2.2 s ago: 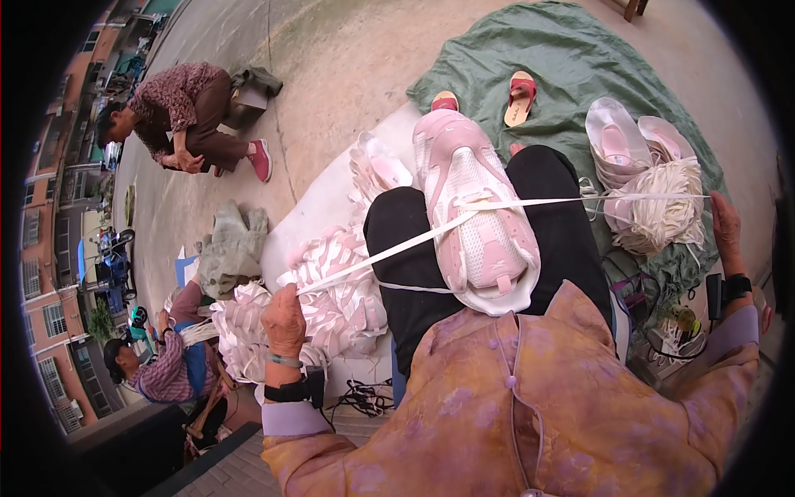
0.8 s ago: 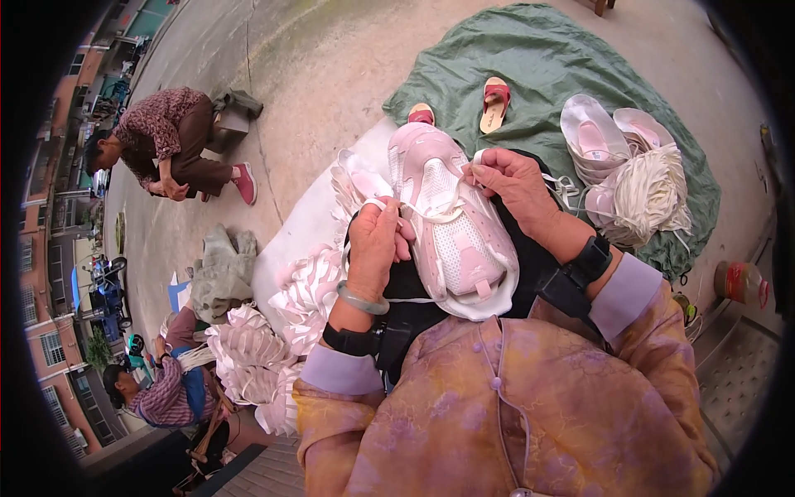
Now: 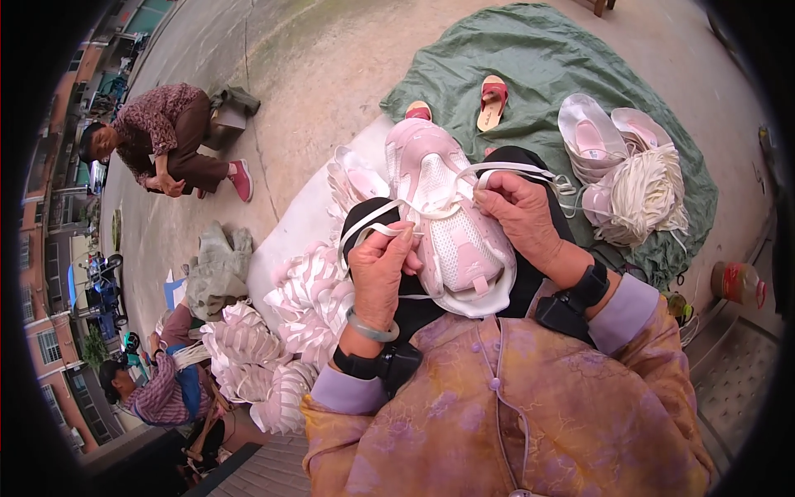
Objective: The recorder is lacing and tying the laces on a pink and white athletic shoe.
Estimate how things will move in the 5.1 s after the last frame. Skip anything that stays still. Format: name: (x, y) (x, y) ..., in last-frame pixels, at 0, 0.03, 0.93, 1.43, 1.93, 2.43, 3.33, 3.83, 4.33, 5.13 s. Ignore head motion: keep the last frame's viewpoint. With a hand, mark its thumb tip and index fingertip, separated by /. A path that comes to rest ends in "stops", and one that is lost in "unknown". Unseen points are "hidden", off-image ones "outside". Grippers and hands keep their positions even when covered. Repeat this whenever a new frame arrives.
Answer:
white shoelace: (441, 211) (441, 212) (442, 212) (420, 211) (421, 209) (429, 211) (440, 221) (438, 215) (441, 219) (442, 207)
left hand: (406, 232)/(411, 225) (406, 232)/(411, 226) (424, 219)/(416, 224) (442, 259)/(403, 212) (423, 243)/(418, 219) (425, 243)/(427, 215) (396, 222)/(392, 213) (391, 220)/(404, 227) (413, 223)/(418, 223) (451, 241)/(448, 229)
right hand: (478, 197)/(477, 195) (478, 198)/(477, 195) (470, 209)/(481, 205) (441, 238)/(437, 232) (437, 229)/(436, 222) (441, 227)/(445, 229) (574, 212)/(573, 198) (497, 239)/(485, 227) (608, 211)/(606, 202) (466, 248)/(465, 205)

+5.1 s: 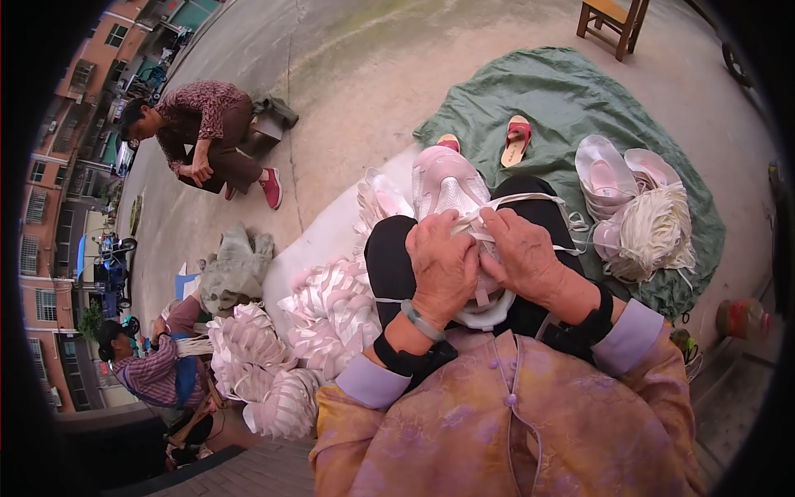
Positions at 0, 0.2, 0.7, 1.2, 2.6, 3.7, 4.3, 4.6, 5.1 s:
white shoelace: (467, 220) (470, 219) (473, 219) (489, 211) (466, 231) stops
left hand: (472, 251)/(471, 240) (471, 246)/(470, 231) (474, 246)/(476, 228) (493, 234)/(488, 226) (447, 254)/(447, 230) (446, 245)/(442, 227) (390, 272)/(379, 249) (390, 276)/(379, 254) (305, 313)/(283, 292)
right hand: (485, 259)/(487, 219) (490, 251)/(489, 220) (489, 245)/(493, 229) (506, 235)/(500, 226) (487, 217)/(479, 204) (490, 212)/(495, 221) (483, 216)/(495, 228) (484, 224)/(496, 225) (483, 225)/(495, 223)

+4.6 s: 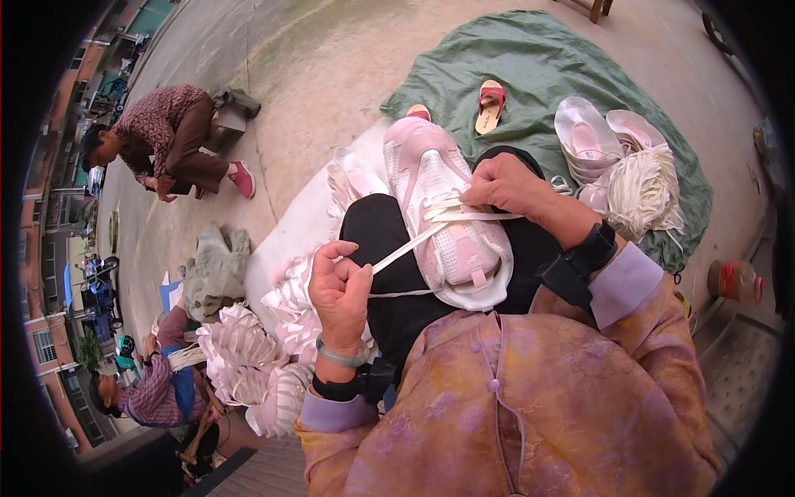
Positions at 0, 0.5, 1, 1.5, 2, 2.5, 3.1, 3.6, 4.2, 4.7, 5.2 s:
white shoelace: (446, 211) (446, 211) (449, 211) (451, 208) (454, 210) (456, 211) (458, 208) (462, 205) (451, 207) (461, 211) (457, 211)
left hand: (367, 268)/(353, 246) (283, 322)/(256, 303) (333, 303)/(326, 282) (416, 245)/(427, 222) (419, 258)/(425, 243) (358, 275)/(358, 275) (356, 274)/(355, 260) (438, 233)/(434, 218) (323, 267)/(324, 249) (244, 313)/(239, 300) (214, 284)/(227, 291)
right hand: (465, 200)/(479, 200) (464, 200)/(477, 197) (486, 218)/(489, 207) (510, 204)/(513, 202) (520, 222)/(521, 215) (599, 208)/(596, 202) (609, 227)/(603, 216) (497, 213)/(495, 197) (555, 217)/(562, 209) (691, 205)/(688, 196) (662, 175)/(661, 182)

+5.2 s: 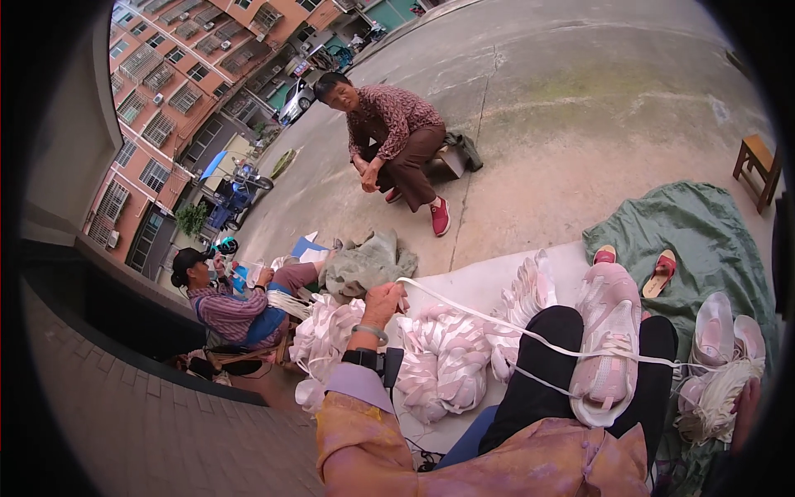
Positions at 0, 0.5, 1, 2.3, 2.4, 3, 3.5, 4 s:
left hand: (400, 284)/(405, 297) (571, 365)/(571, 376) (574, 352)/(578, 351) (585, 347)/(586, 340) (585, 348)/(586, 340) (594, 381)/(591, 342) (595, 335)/(581, 341) (594, 338)/(587, 344)
right hand: (748, 383)/(744, 389) (651, 395)/(652, 398) (639, 357)/(637, 356) (628, 369)/(635, 369) (629, 370)/(635, 370) (613, 371)/(615, 363) (608, 366)/(610, 361) (620, 373)/(622, 368)

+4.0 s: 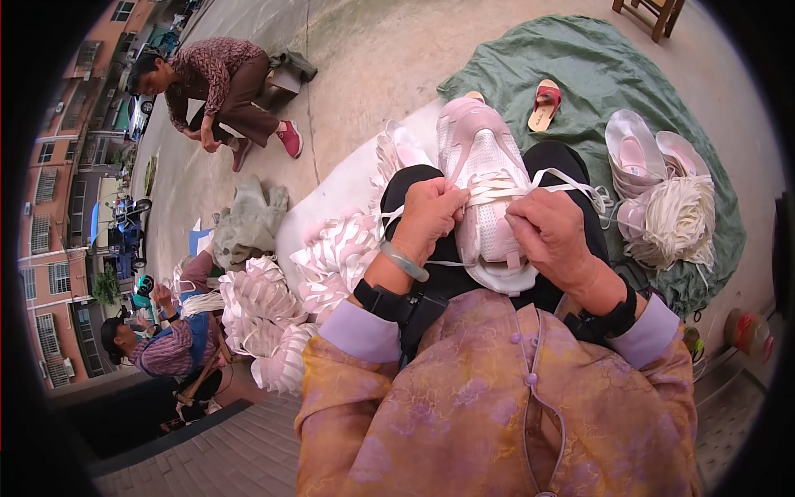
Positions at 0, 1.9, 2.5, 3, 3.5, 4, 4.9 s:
white shoelace: (492, 189) (487, 192) (475, 195) (485, 189) (518, 199) (488, 198) (488, 185)
left hand: (467, 191)/(461, 199) (474, 217)/(460, 202) (467, 232)/(457, 202) (471, 223)/(472, 193) (507, 221)/(504, 198) (574, 240)/(572, 246) (476, 230)/(477, 222)
right hand: (516, 221)/(515, 215) (509, 219)/(508, 213) (484, 219)/(482, 209) (488, 214)/(491, 212) (613, 233)/(614, 230) (602, 250)/(604, 245) (516, 233)/(514, 220)

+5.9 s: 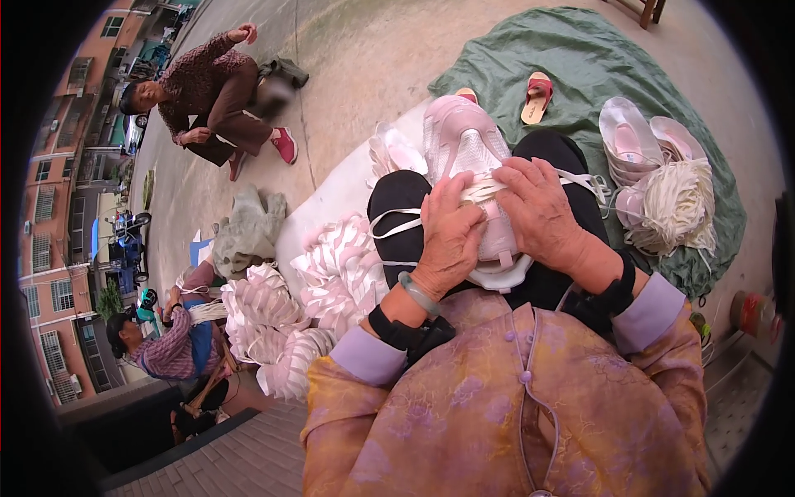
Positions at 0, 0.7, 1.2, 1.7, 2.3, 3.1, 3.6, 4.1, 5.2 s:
white shoelace: (482, 188) (491, 182) (489, 183) (483, 189) (492, 187) (480, 192) (480, 189) (494, 201) (502, 184)
left hand: (481, 225)/(482, 218) (488, 212)/(485, 202) (488, 213)/(486, 203) (452, 207)/(443, 190) (475, 195)/(466, 190) (409, 184)/(414, 175) (438, 198)/(438, 200) (484, 205)/(483, 200) (507, 212)/(499, 202)
right hand: (509, 215)/(504, 196) (516, 209)/(512, 199) (510, 210)/(505, 198) (570, 182)/(573, 175) (526, 200)/(519, 190) (688, 172)/(689, 167) (665, 230)/(661, 215) (502, 239)/(509, 196) (522, 221)/(507, 191)

